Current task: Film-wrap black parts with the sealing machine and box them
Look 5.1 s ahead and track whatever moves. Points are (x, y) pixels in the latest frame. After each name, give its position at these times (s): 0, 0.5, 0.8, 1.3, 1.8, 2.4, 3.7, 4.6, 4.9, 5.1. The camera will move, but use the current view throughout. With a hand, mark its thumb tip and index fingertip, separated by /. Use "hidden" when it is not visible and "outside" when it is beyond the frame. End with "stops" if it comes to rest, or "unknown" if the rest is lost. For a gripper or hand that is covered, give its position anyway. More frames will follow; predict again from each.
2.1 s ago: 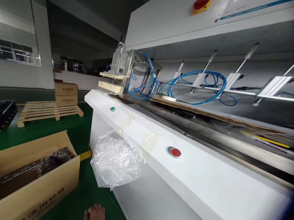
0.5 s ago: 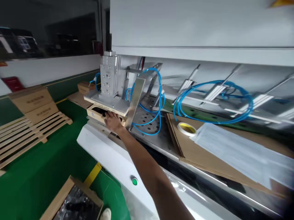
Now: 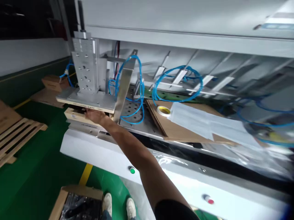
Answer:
black plastic switch panel: (85, 111) (99, 195) (150, 183) (172, 170) (174, 174) (174, 174) (174, 177) (167, 170) (172, 172) (173, 185)
clear plastic film sheet: (168, 164) (168, 164) (168, 164) (168, 164) (168, 164) (168, 164) (166, 169) (170, 167) (174, 168) (167, 178)
right hand: (86, 112)/(87, 109) (102, 200)/(98, 180) (161, 210)/(154, 197) (167, 193)/(163, 182) (168, 193)/(163, 183) (175, 186)/(170, 179) (172, 186)/(168, 172) (173, 168)/(168, 160) (181, 191)/(174, 184) (183, 191)/(171, 183)

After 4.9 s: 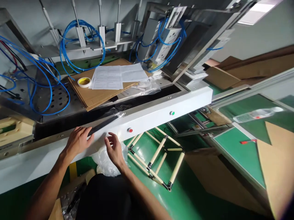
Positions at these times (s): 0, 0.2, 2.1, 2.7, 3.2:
black plastic switch panel: (101, 126) (101, 135) hidden hidden outside
clear plastic film sheet: (107, 121) (105, 132) hidden hidden hidden
left hand: (93, 134)/(93, 129) (95, 139)/(94, 141) unknown

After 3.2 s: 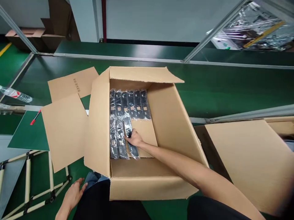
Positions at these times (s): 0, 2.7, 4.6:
left hand: (85, 181)/(84, 178) outside outside
right hand: (124, 136)/(131, 132) outside outside

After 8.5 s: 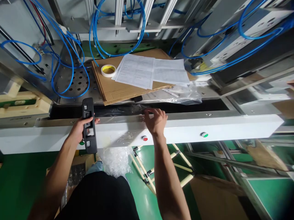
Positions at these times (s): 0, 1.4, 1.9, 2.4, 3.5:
black plastic switch panel: (89, 126) (42, 163) (7, 98) hidden (28, 103)
clear plastic film sheet: (122, 116) (116, 124) stops
left hand: (95, 117)/(95, 114) (26, 164)/(37, 153) (55, 166)/(58, 167) (66, 172)/(68, 167) (86, 155)/(83, 143)
right hand: (144, 111)/(143, 110) (61, 156)/(48, 144) (14, 100)/(21, 89) unknown

